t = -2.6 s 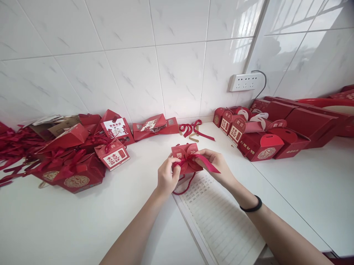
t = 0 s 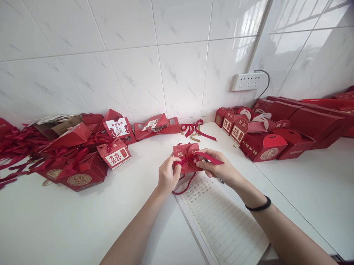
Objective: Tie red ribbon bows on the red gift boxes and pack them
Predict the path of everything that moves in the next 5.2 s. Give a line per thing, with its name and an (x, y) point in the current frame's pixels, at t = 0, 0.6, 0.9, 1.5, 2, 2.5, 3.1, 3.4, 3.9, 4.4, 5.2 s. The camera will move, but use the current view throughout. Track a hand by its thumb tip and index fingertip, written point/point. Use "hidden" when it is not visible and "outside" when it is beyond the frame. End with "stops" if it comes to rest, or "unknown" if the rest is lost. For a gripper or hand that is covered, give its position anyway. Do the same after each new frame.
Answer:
left hand: (175, 163)/(180, 163) (176, 163)/(181, 163) (176, 164)/(182, 163) (176, 163)/(180, 162) (173, 165)/(183, 159) (182, 165)/(186, 161) (182, 159)/(184, 159) (184, 160)/(190, 159) (184, 159)/(186, 160) (177, 153)/(179, 154) (183, 161)/(186, 161)
right hand: (196, 162)/(197, 159) (198, 157)/(198, 153) (198, 154)/(197, 158) (198, 152)/(200, 160) (209, 146)/(206, 140) (194, 160)/(194, 160) (191, 169)/(191, 167) (194, 163)/(189, 163) (200, 157)/(193, 156) (193, 175)/(197, 181) (180, 185)/(184, 198)

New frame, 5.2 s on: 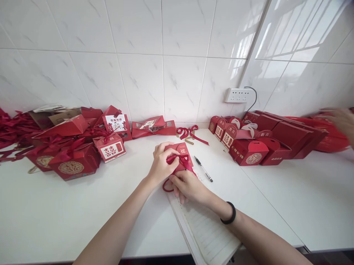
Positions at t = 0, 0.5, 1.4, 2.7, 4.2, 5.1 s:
left hand: (176, 157)/(179, 157) (177, 157)/(180, 157) (179, 158)/(181, 158) (178, 158)/(181, 158) (180, 158)/(180, 159) (170, 152)/(169, 155)
right hand: (171, 178)/(174, 190) (172, 174)/(181, 187) (189, 153)/(189, 153) (190, 158)/(186, 161) (186, 154)/(190, 159) (189, 151)/(193, 158)

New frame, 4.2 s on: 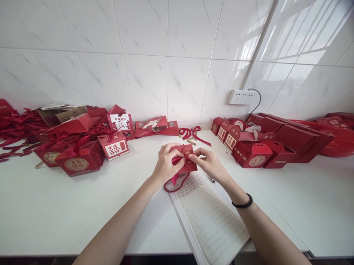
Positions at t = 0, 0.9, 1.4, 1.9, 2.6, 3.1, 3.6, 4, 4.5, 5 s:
left hand: (183, 158)/(183, 159) (173, 151)/(172, 155) (174, 151)/(172, 157) (172, 152)/(172, 159) (174, 157)/(185, 158) (181, 158)/(184, 158) (181, 154)/(182, 155) (180, 153)/(181, 155) (180, 154)/(182, 157) (183, 158)/(184, 158)
right hand: (189, 154)/(193, 159) (192, 151)/(196, 158) (193, 149)/(196, 157) (193, 149)/(196, 156) (195, 148)/(197, 159) (189, 163)/(195, 163) (192, 157)/(196, 158) (190, 173)/(192, 173) (188, 162)/(191, 154) (191, 152)/(191, 157)

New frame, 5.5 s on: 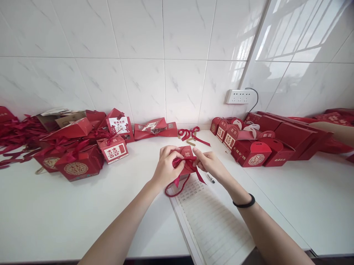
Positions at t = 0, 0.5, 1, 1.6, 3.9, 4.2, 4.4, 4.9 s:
red gift box with ribbon bow and cord handle: (184, 160) (183, 161) (183, 161) (183, 162) outside outside hidden hidden
clear pen with black grip: (210, 177) (210, 177) (210, 177) (210, 177) hidden (197, 167) (200, 160) (213, 152)
left hand: (182, 160)/(183, 160) (177, 156)/(175, 154) (173, 156)/(170, 160) (172, 152)/(169, 156) outside outside outside (198, 169)/(196, 173)
right hand: (193, 147)/(200, 166) (192, 153)/(193, 157) stops

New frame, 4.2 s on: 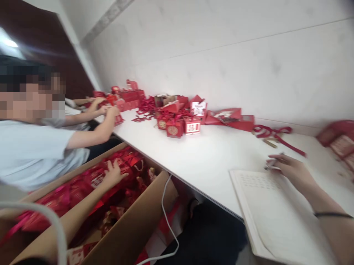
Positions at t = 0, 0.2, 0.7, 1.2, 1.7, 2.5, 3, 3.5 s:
clear pen with black grip: (275, 162) (284, 156) (313, 154) (325, 176) (316, 181) stops
left hand: (127, 172)/(117, 162) (153, 161)/(152, 155) (275, 165)/(268, 168) (262, 174)/(270, 177) (259, 174)/(264, 177) (272, 180)/(263, 176) stops
right hand: (272, 164)/(270, 159) (274, 153)/(279, 151) (322, 139)/(296, 144) (302, 158)/(290, 168) (272, 170)/(283, 179) (275, 178)/(290, 187) (277, 179)/(291, 187) (278, 180)/(291, 187)

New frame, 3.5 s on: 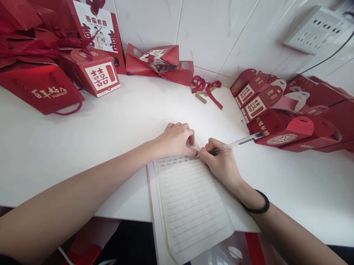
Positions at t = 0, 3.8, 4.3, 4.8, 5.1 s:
clear pen with black grip: (231, 144) hidden hidden (261, 159) (248, 157)
small red gift box with cream double-happiness label: (95, 73) hidden outside hidden hidden

